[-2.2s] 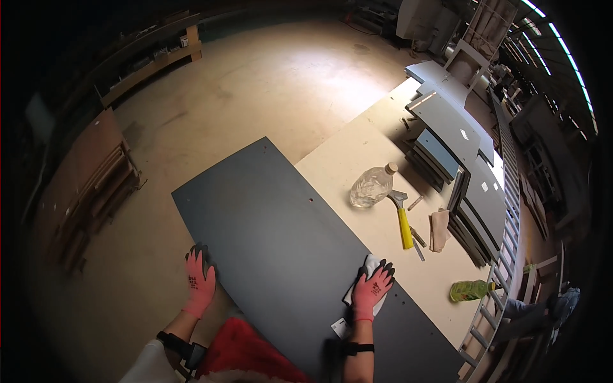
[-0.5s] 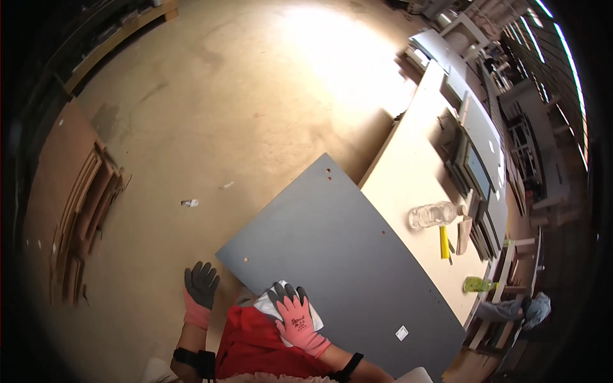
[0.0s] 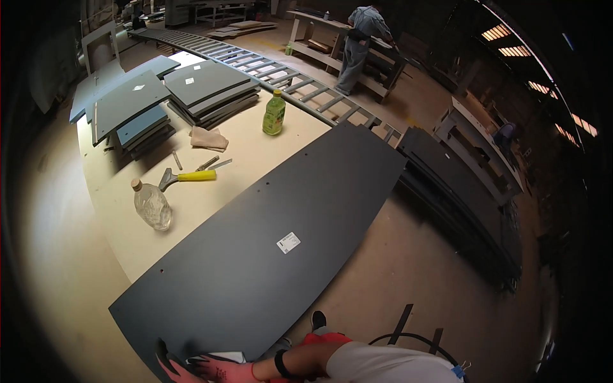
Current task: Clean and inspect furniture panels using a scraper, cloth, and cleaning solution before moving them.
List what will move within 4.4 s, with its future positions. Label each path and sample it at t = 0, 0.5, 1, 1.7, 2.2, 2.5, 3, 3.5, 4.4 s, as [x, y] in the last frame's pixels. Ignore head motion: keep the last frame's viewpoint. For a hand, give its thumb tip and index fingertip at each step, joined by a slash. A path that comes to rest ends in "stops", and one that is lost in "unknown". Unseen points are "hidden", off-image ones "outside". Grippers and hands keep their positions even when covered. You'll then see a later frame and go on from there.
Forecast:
large dark gray panel: [283, 235] [283, 235] [283, 235] [283, 235] [283, 235] [283, 235] [288, 236] [293, 222] [274, 217]
white cloth: [225, 361] [341, 236] [355, 205] [372, 191] [391, 172] [393, 172] [395, 178] [382, 153] [361, 113]
left hand: [182, 344]/[167, 331] [318, 299]/[303, 275] [309, 299]/[300, 274] [306, 303]/[297, 290] [302, 304]/[295, 293] [303, 304]/[290, 290] [305, 305]/[293, 289] [332, 244]/[316, 211] [207, 177]/[183, 185]
right hand: [212, 380]/[197, 367] [336, 238]/[338, 221] [347, 203]/[350, 190] [364, 192]/[369, 181] [389, 168]/[394, 161] [390, 173]/[395, 164] [397, 184]/[400, 173] [387, 121]/[382, 120] [355, 100]/[356, 106]

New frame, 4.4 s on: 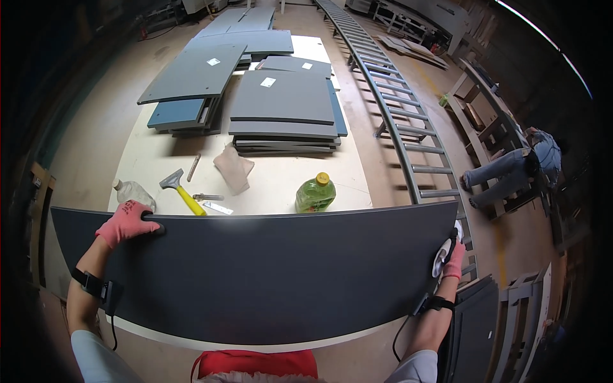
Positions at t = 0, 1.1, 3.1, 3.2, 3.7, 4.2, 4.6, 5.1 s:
large dark gray panel: [259, 278] [263, 326] [297, 302] stops
white cloth: [446, 251] [439, 275] [319, 183] stops
yellow-handled scraper: [184, 193] [184, 193] [432, 364] outside [398, 381] [432, 367] [420, 327] [423, 317]
beige cloth: [234, 169] [234, 169] [235, 167] [228, 162] [306, 268] [381, 377] [351, 250] [360, 253]
left hand: [157, 229]/[147, 213] [167, 274]/[167, 260] [238, 173]/[228, 156] [226, 166]/[227, 155] [309, 283]/[309, 256] [368, 378]/[382, 369] [349, 251]/[355, 233] [357, 257]/[360, 238]
right hand: [454, 230]/[450, 236] [451, 265]/[444, 261] [429, 366]/[441, 360] outside [403, 378]/[405, 375] [430, 368]/[442, 362] [415, 333]/[420, 323] [421, 321]/[424, 311]

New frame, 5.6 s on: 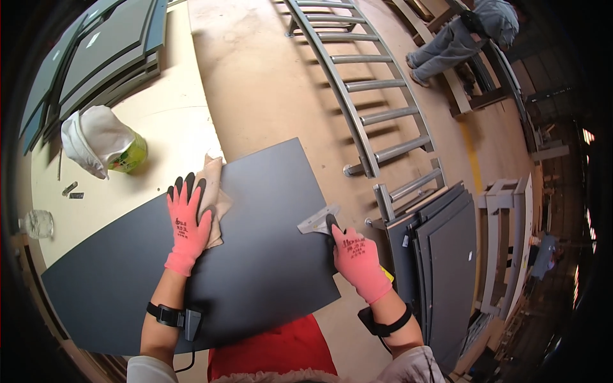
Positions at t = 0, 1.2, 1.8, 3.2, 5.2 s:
yellow-handled scraper: [340, 237] [284, 168] [242, 171] [73, 242] [361, 253]
beige cloth: [213, 199] [256, 256] [314, 223] [115, 252] [218, 337]
left hand: [209, 214]/[202, 186] [273, 277]/[255, 257] [311, 248]/[314, 224] [121, 260]/[109, 243] [203, 343]/[202, 333]
right hand: [337, 248]/[337, 229] [292, 178]/[277, 169] [253, 179]/[234, 172] [73, 243]/[73, 242] [370, 257]/[354, 261]

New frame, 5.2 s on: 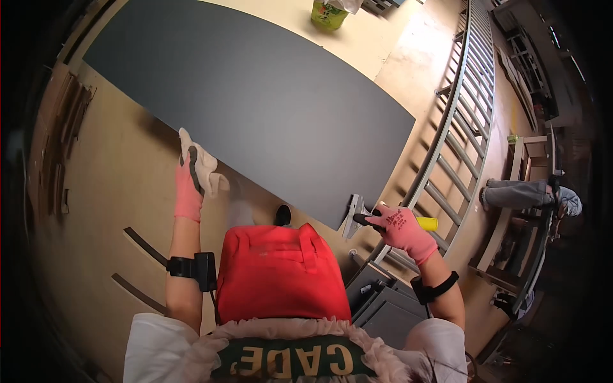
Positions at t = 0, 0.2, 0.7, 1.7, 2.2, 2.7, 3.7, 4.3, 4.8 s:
yellow-handled scraper: [378, 220] [367, 224] [369, 224] [362, 218] [332, 181] [322, 160] [223, 90] [162, 67] [130, 57]
beige cloth: [203, 165] [210, 163] [212, 159] [212, 159] [219, 143] [214, 137] [285, 125] [196, 80] hidden
left hand: [191, 152]/[197, 149] [199, 147]/[196, 142] [201, 144]/[194, 139] [201, 143]/[196, 139] [208, 127]/[199, 122] [208, 122]/[200, 116] [287, 150]/[296, 136] [193, 91]/[192, 73] [150, 64]/[150, 53]
right hand: [380, 230]/[369, 220] [371, 231]/[354, 224] [367, 230]/[354, 227] [363, 226]/[347, 221] [332, 187]/[317, 183] [327, 163]/[311, 159] [224, 96]/[214, 97] unknown

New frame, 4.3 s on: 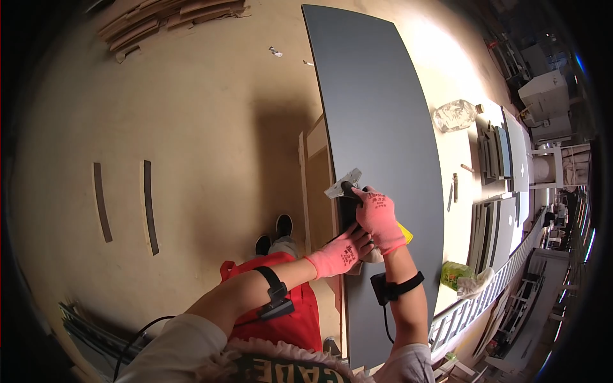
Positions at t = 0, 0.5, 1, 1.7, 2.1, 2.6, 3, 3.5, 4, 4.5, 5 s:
yellow-handled scraper: [364, 202] [350, 126] [343, 84] [324, 23] [321, 14] [308, 28] [295, 25] [311, 24] [335, 28] [347, 30] [413, 49]
beige cloth: [369, 255] hidden hidden hidden hidden [270, 32] [274, 35] [271, 31] [275, 23] [299, 17] [328, 15]
left hand: [358, 257]/[372, 242] [361, 181]/[371, 169] [351, 145]/[362, 134] [333, 53]/[338, 56] [328, 49]/[333, 50] [282, 25]/[290, 28] [292, 27]/[299, 35] [289, 26]/[295, 34] [292, 21]/[300, 29] [312, 14]/[319, 21] [335, 12]/[344, 15]

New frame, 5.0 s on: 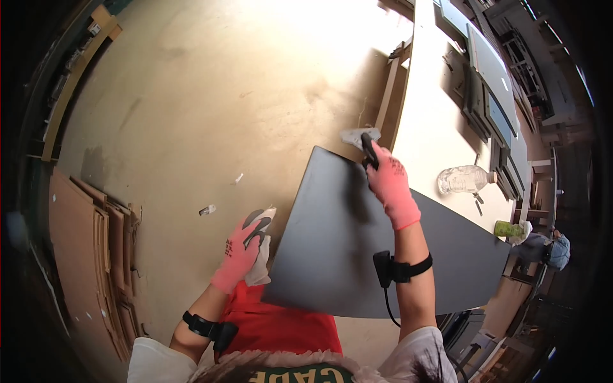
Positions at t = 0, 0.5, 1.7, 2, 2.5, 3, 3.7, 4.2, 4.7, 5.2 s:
white cloth: [521, 233] [521, 233] [521, 233] [521, 233] [521, 233] [521, 233] [521, 233] [521, 233] [514, 226] [476, 281]
yellow-handled scraper: [372, 158] [450, 232] [374, 152] [430, 325] [392, 354] [367, 370] [497, 289] [492, 203] stops
beige cloth: [260, 251] [261, 232] hidden hidden [386, 219] [424, 347] [476, 167] stops
left hand: [258, 239]/[262, 222] [260, 214]/[264, 200] [338, 320]/[349, 315] [272, 119]/[278, 110] [406, 216]/[412, 201] [425, 343]/[429, 348] [489, 167]/[484, 150] [473, 244]/[479, 228] [496, 233]/[503, 213] [503, 236]/[508, 222]
right hand: [371, 170]/[369, 150] [449, 235]/[446, 221] [375, 168]/[377, 139] [421, 333]/[434, 322] [347, 373]/[342, 372] [370, 372]/[365, 371] [491, 298]/[499, 288] [483, 207]/[485, 198] [511, 224]/[517, 218] [472, 282]/[480, 270]

